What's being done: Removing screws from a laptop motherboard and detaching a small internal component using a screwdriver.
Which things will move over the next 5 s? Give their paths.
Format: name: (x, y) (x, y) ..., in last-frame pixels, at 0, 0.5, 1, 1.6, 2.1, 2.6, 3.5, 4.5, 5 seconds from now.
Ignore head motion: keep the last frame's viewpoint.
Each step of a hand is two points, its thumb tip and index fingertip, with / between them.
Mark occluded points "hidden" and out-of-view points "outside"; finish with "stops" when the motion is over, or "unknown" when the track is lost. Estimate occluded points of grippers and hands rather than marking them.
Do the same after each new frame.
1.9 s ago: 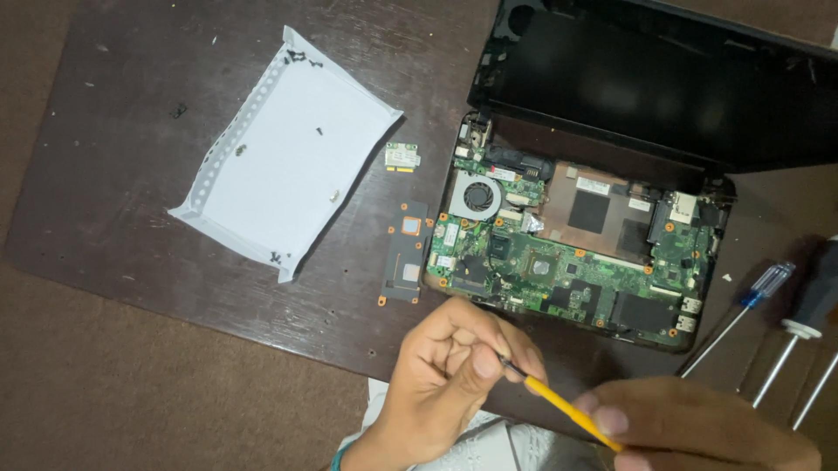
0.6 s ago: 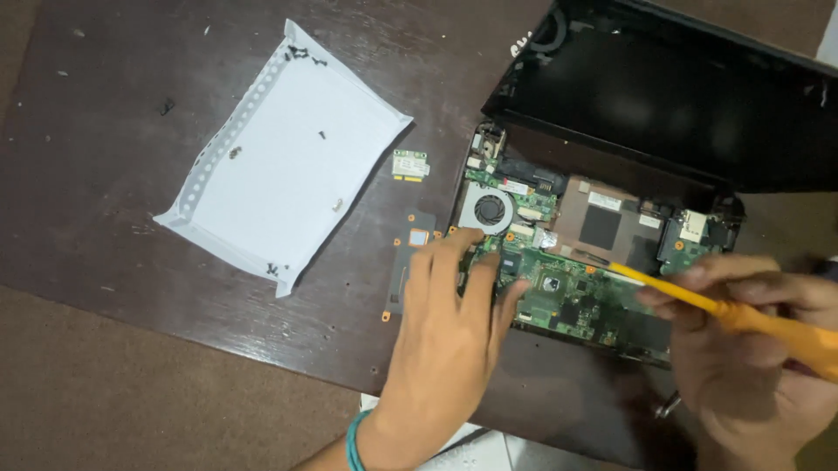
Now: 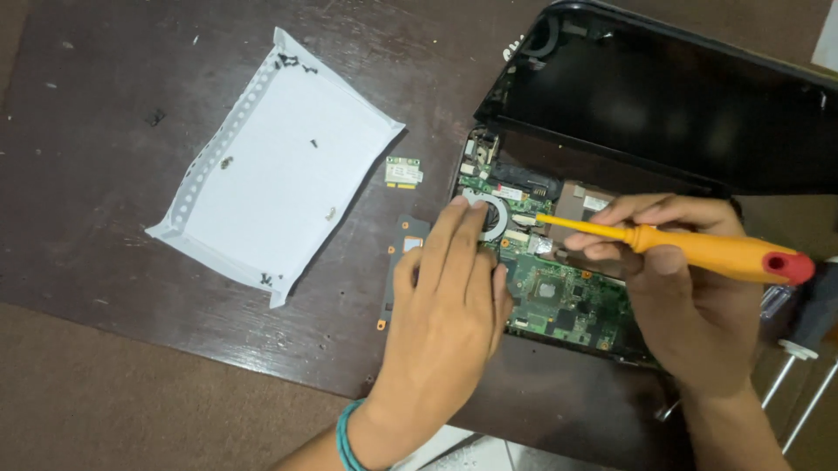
yellow screwdriver with red cap: (665, 243) (648, 224) (635, 225) (631, 212) (638, 208) (639, 200) (630, 203) (627, 217) (678, 263)
small black screw: (517, 216) (515, 215) (499, 226) (503, 222) (529, 228) (542, 230) (518, 232) (495, 239) (515, 302)
left hand: (498, 268)/(492, 267) (473, 283)/(501, 250) (493, 282)/(493, 254) (489, 284)/(484, 255) (509, 268)/(496, 273) (524, 293)/(504, 301) (490, 281)/(479, 277) (495, 298)/(488, 298) (512, 313)/(505, 293)
right hand: (665, 249)/(651, 220) (655, 230)/(633, 210) (625, 240)/(614, 209) (614, 223)/(610, 194) (619, 217)/(610, 197) (622, 209)/(608, 196) (620, 212)/(604, 193) (624, 229)/(605, 204) (712, 262)/(654, 243)

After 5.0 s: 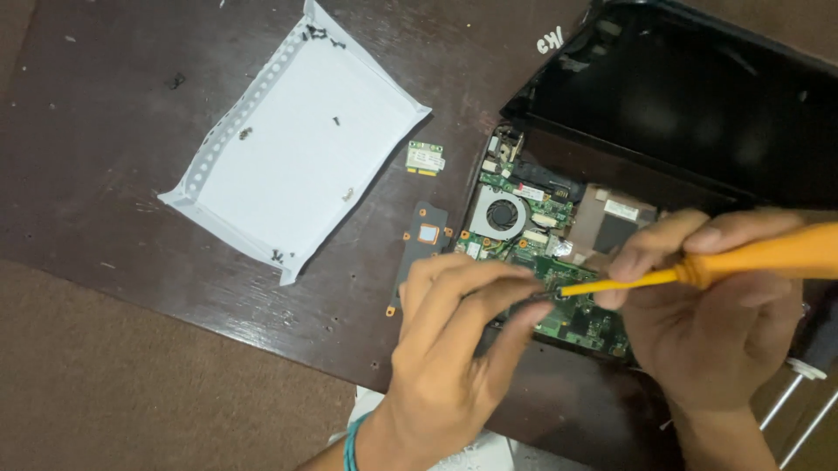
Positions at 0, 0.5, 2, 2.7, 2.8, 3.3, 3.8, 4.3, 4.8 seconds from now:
yellow screwdriver with red cap: (720, 267) (714, 364) (652, 239) (635, 245) (628, 248) (604, 267) (582, 244) (569, 249) (555, 263)
small black screw: (541, 296) (544, 305) (517, 235) (510, 235) (508, 235) (508, 235) (508, 238) stops
left hand: (543, 306)/(535, 285) (526, 301)/(534, 297) (508, 275)/(504, 281) (492, 281)/(503, 279) (490, 281)/(504, 278) (477, 278)/(503, 281) (481, 282)/(506, 276) stops
right hand: (758, 268)/(695, 245) (704, 385)/(686, 323) (641, 253)/(629, 219) (615, 262)/(614, 224) (607, 265)/(604, 225) (577, 283)/(567, 243) (533, 251)/(570, 218) (573, 292)/(573, 238) (577, 310)/(567, 249)

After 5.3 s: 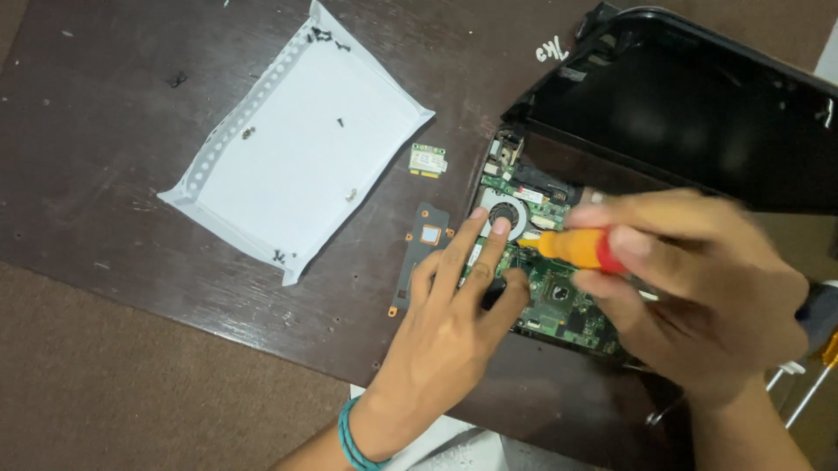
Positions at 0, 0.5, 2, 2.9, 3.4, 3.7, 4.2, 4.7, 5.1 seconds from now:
yellow screwdriver with red cap: (568, 245) (575, 244) (594, 253) (578, 248) (590, 249) (590, 236) (570, 261) (730, 217) (774, 297)
small black screw: (340, 123) (340, 123) (340, 123) (340, 123) (340, 123) (340, 123) (383, 165) (441, 222) (516, 296)
left hand: (488, 288)/(516, 280) (493, 290)/(518, 280) (556, 256)/(592, 237) (513, 248)/(572, 236) (517, 253)/(590, 234) (524, 237)/(557, 236) (351, 134)/(346, 102) (326, 127)/(339, 111) (511, 299)/(493, 258)
right hand: (593, 266)/(627, 226) (598, 281)/(617, 239) (595, 282)/(602, 232) (569, 280)/(580, 242) (548, 276)/(575, 232) (575, 293)/(577, 190) (524, 292)/(570, 252) (736, 226)/(788, 164) outside/(819, 248)

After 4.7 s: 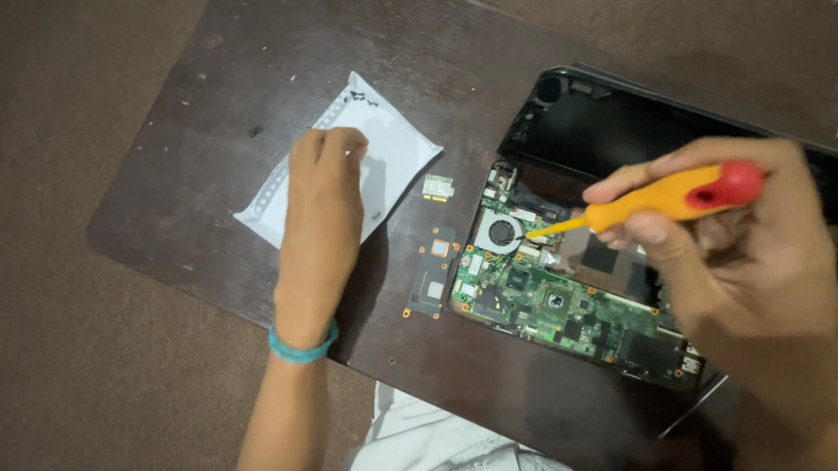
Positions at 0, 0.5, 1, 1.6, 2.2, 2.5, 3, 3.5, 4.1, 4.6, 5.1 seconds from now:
yellow screwdriver with red cap: (635, 208) (677, 269) (685, 299) (672, 227) (544, 181) (539, 181) (536, 187) (508, 176) (513, 170) (518, 180) (522, 184)
small black screw: (437, 227) (486, 278) (483, 290) (516, 232) (479, 194) (477, 196) (478, 197) hidden hidden hidden hidden
left hand: (353, 160)/(363, 149) (477, 274)/(461, 242) (482, 295)/(468, 269) (491, 256)/(472, 184) (495, 257)/(486, 216) (495, 258)/(484, 212) (495, 259)/(484, 209) (496, 209)/(491, 158) (501, 181)/(516, 170) (482, 192)/(515, 185) (511, 202)/(531, 184)
right hand: (638, 214)/(670, 167) (765, 291)/(720, 234) (781, 310)/(744, 249) (732, 241)/(736, 185) (538, 199)/(574, 146) (530, 200)/(563, 150) (520, 204)/(556, 154) (498, 187)/(514, 136) (499, 196)/(528, 139) (507, 196)/(522, 126) (516, 217)/(509, 132)

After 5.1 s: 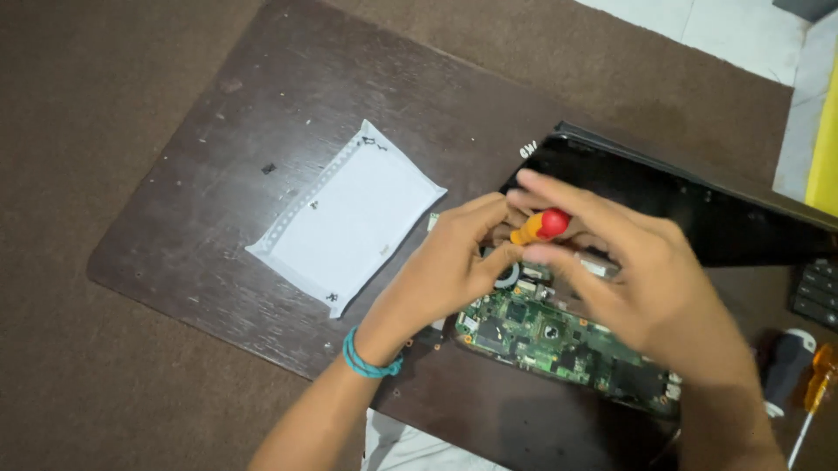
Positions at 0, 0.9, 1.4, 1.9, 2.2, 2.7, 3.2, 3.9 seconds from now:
left hand: (524, 244)/(539, 229) (520, 234)/(531, 215) (516, 233)/(531, 233) (509, 248)/(534, 227) (515, 231)/(534, 210) (518, 232)/(526, 219) (516, 238)/(524, 227) (439, 307)/(432, 298)
right hand: (531, 258)/(525, 186) (502, 232)/(535, 218) (520, 247)/(535, 199) (504, 235)/(527, 215) (512, 236)/(528, 198) (511, 214)/(549, 212) (499, 212)/(557, 228) (506, 211)/(557, 226)

